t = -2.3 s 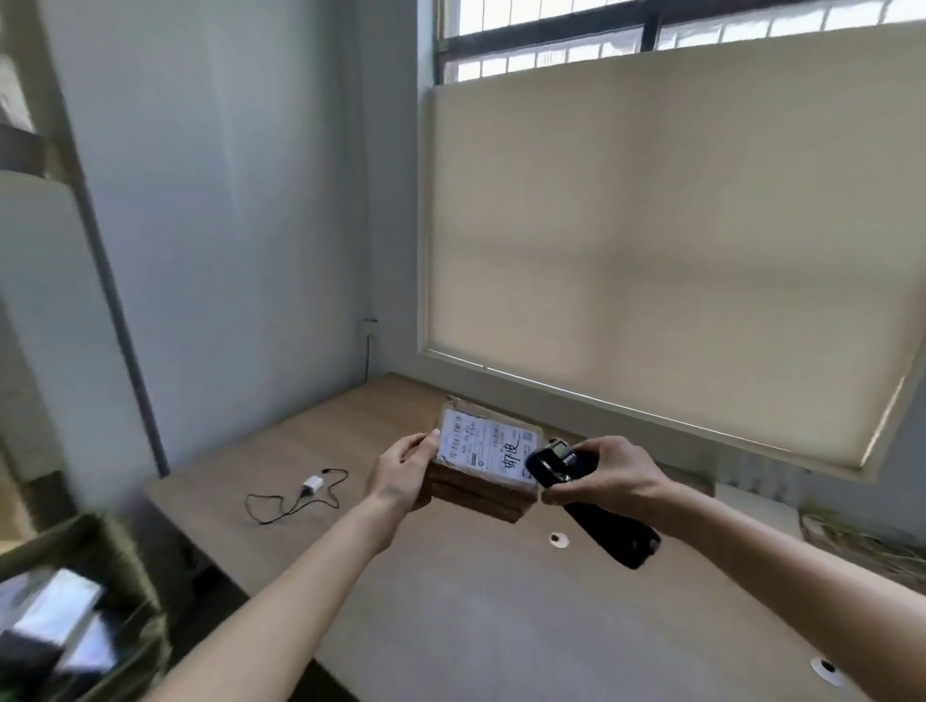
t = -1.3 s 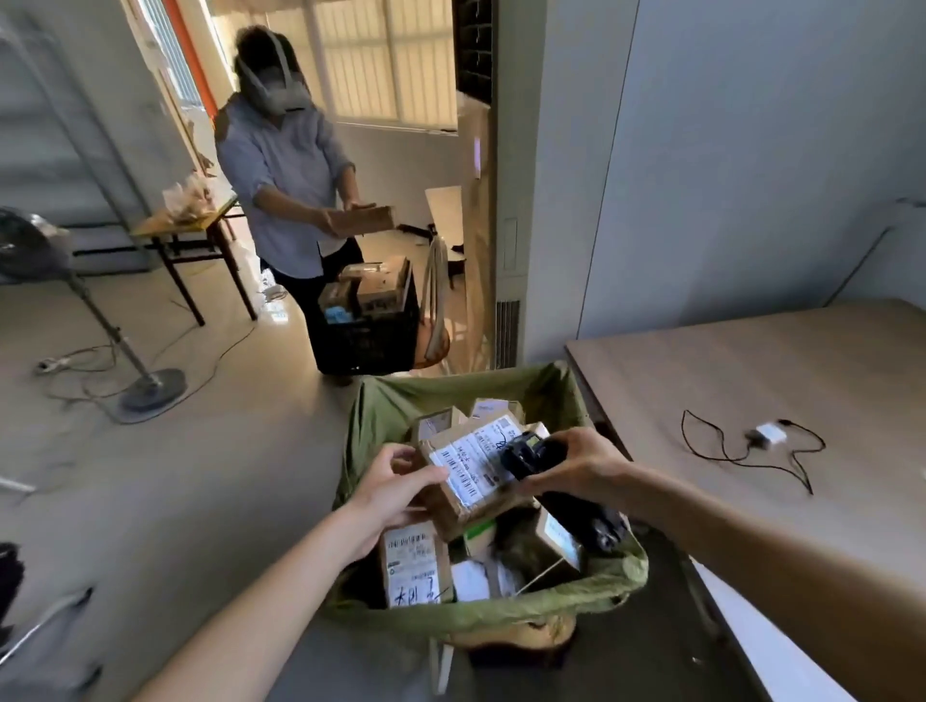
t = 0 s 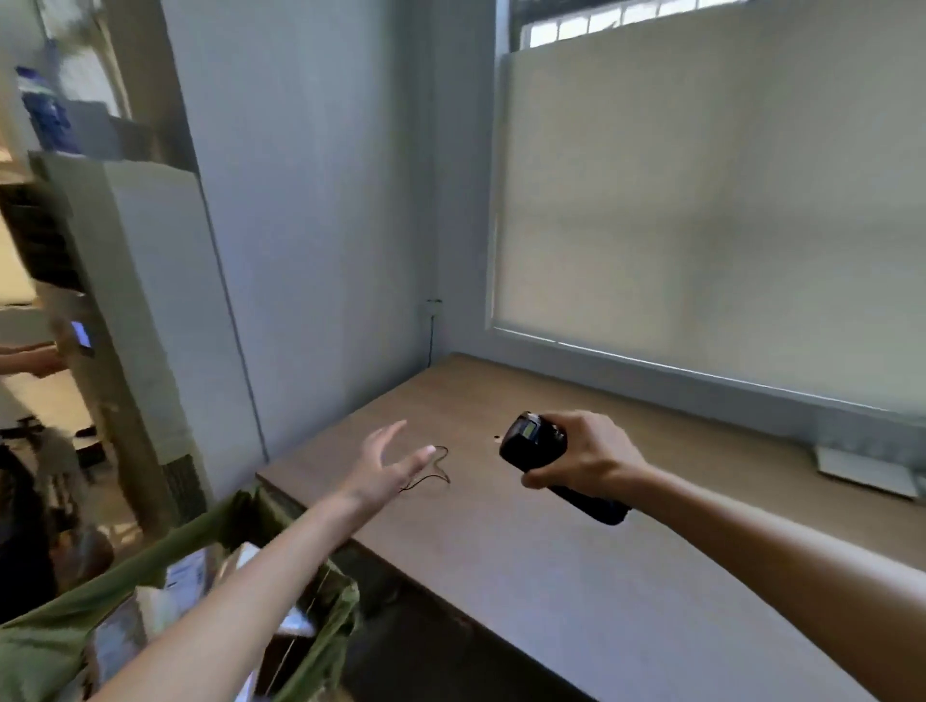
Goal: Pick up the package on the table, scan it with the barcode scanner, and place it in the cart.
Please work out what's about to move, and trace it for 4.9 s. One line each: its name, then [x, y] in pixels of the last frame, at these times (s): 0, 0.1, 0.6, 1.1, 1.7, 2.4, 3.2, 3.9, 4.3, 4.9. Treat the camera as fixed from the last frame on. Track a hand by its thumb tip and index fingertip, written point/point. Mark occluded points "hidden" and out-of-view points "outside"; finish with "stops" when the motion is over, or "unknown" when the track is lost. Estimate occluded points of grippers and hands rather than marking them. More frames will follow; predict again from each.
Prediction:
black handheld barcode scanner: [561, 469] [674, 465] outside outside outside outside outside outside outside outside
left hand: [434, 447]/[407, 418] [524, 427]/[496, 396] outside outside outside outside outside outside outside outside
right hand: [523, 483]/[528, 443] [632, 477]/[640, 441] outside outside outside outside outside outside outside outside

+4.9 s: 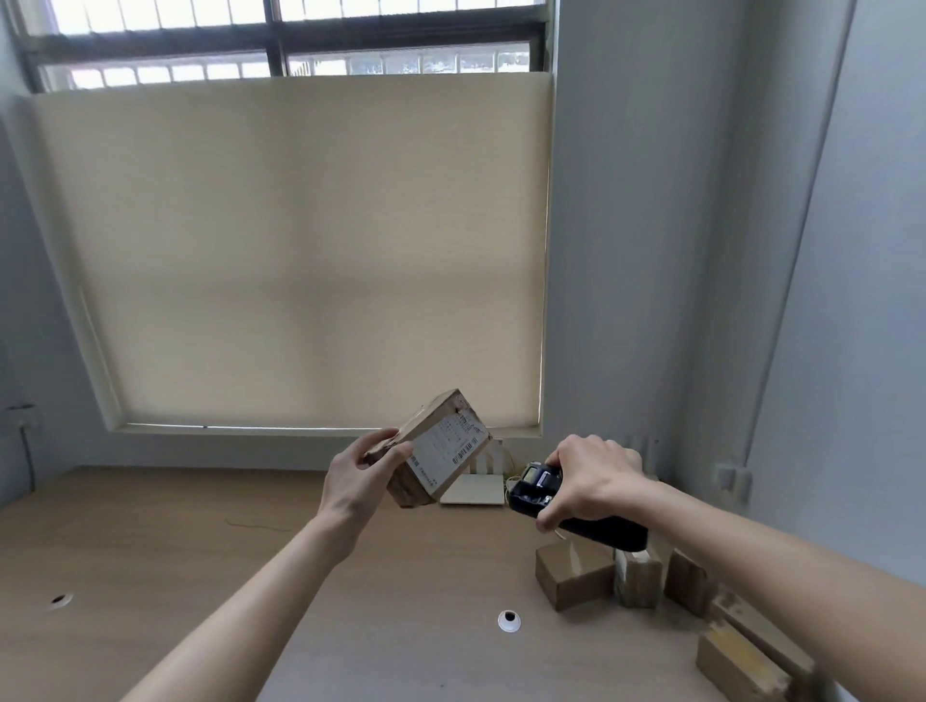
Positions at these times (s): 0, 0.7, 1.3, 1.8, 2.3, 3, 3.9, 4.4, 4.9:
black handheld barcode scanner: [576, 508] [291, 541] outside hidden outside outside outside outside outside
small cardboard box with white label and red stamp: [435, 447] [213, 508] outside hidden hidden hidden hidden hidden hidden
left hand: [411, 445]/[401, 430] [181, 539]/[187, 516] unknown
right hand: [532, 522]/[551, 486] [241, 555]/[254, 519] outside unknown

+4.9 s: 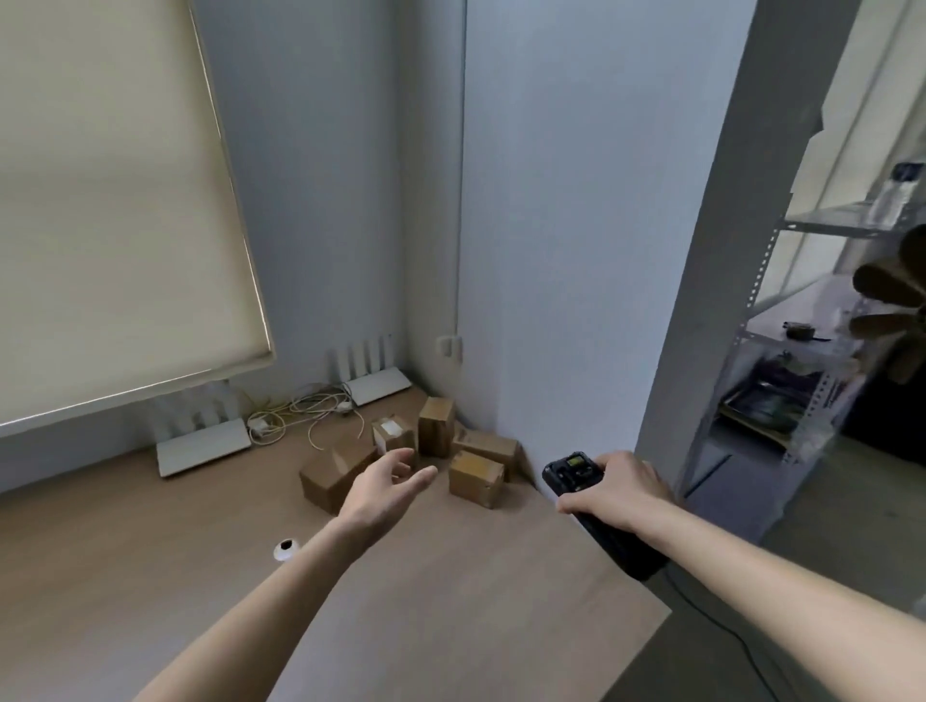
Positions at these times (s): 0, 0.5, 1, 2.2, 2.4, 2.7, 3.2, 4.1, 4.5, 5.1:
black handheld barcode scanner: [603, 515] [540, 492] [509, 478] [500, 474] [499, 428] [487, 401] [462, 408] outside hidden hidden
small cardboard box with yellow tape: [476, 478] [476, 478] [473, 475] [421, 450] [393, 421] [358, 399] [324, 411] hidden hidden hidden
left hand: [435, 468]/[414, 453] [452, 459]/[439, 454] [469, 456]/[451, 453] [399, 429]/[396, 424] [370, 390]/[364, 390] [331, 369]/[324, 364] [289, 379]/[279, 374] unknown
right hand: [552, 506]/[582, 489] [507, 481]/[529, 478] [486, 465]/[501, 466] [466, 482]/[473, 451] [465, 447]/[466, 421] [454, 427]/[454, 392] [428, 440]/[424, 395] unknown

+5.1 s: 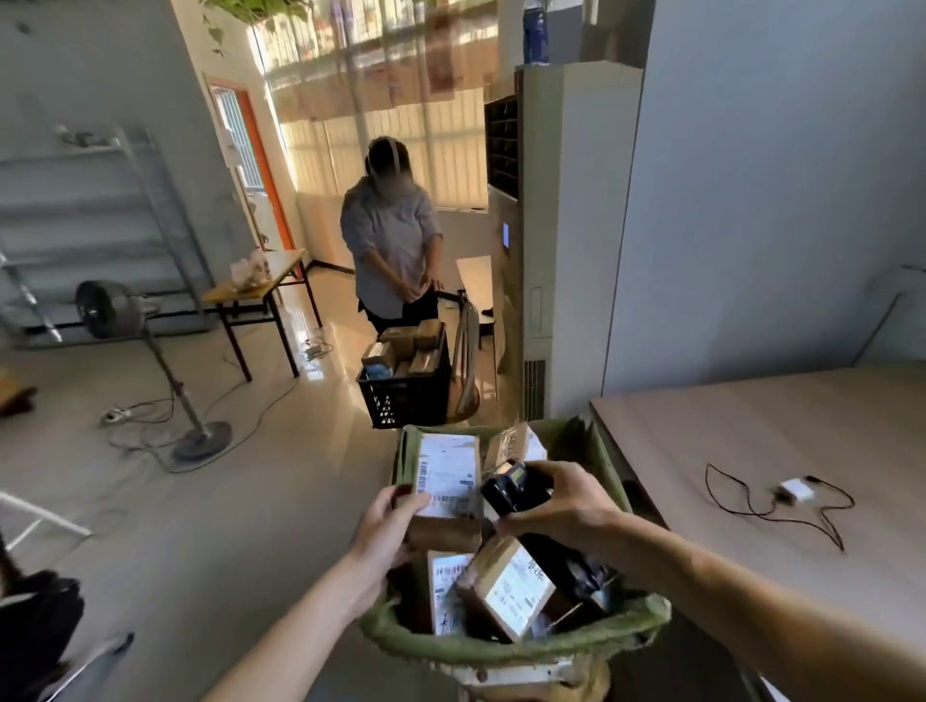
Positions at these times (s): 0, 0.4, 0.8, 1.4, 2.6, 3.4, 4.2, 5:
black handheld barcode scanner: [547, 533] [534, 486] [538, 477] [690, 491] hidden hidden hidden hidden
small cardboard box with yellow tape: [444, 489] [427, 499] [422, 514] hidden hidden hidden hidden hidden
left hand: [429, 500]/[421, 492] [419, 483]/[410, 488] [428, 467]/[415, 459] [551, 418]/[545, 396] unknown
right hand: [499, 534]/[513, 502] [502, 485]/[511, 459] [502, 470]/[521, 447] [636, 470]/[677, 440] unknown

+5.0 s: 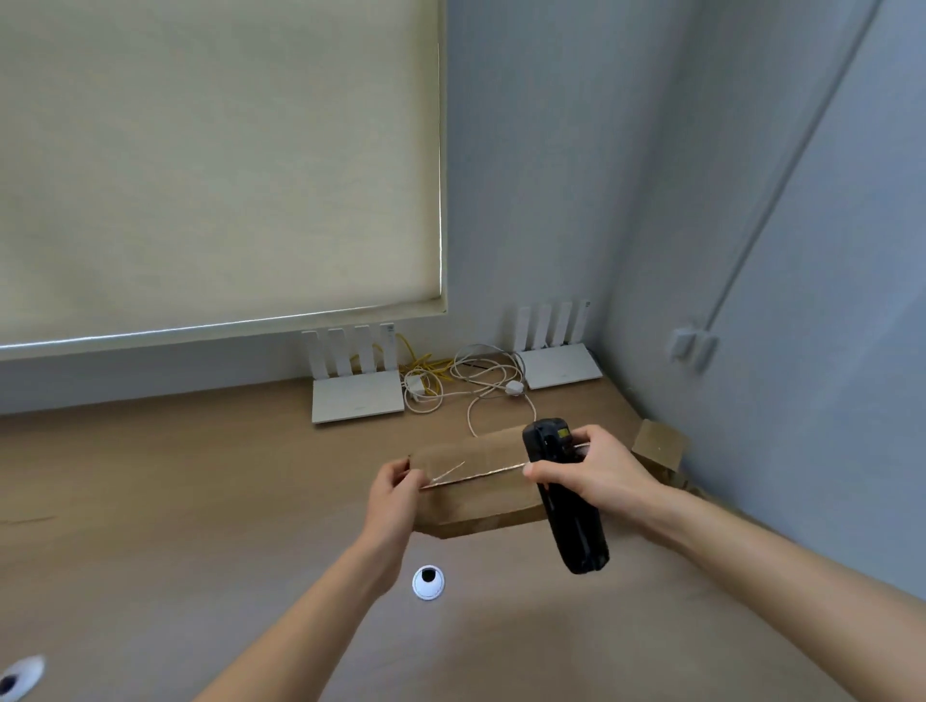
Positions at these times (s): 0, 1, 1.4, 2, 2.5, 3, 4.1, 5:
cardboard box with label marked 8825: [480, 483] outside hidden hidden hidden hidden hidden hidden
left hand: [429, 480]/[428, 464] outside unknown

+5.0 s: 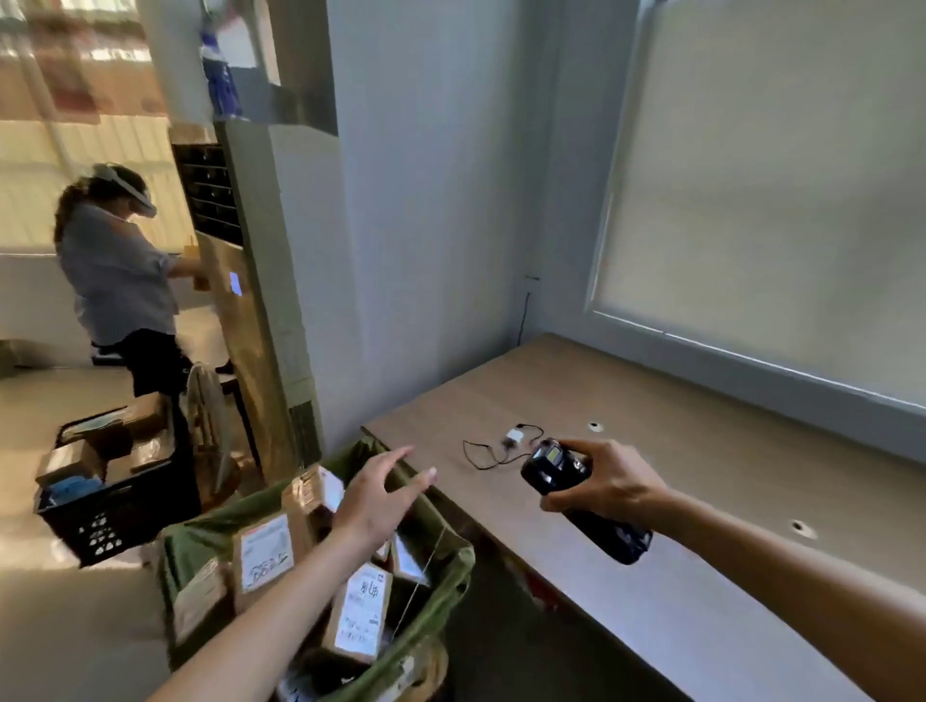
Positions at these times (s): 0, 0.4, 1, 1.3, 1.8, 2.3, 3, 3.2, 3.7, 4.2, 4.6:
black handheld barcode scanner: [584, 501] outside hidden hidden outside outside outside outside outside outside hidden
left hand: [433, 468]/[413, 447] [835, 469]/[786, 445] outside outside outside outside outside outside outside outside unknown
right hand: [541, 502]/[545, 442] outside unknown

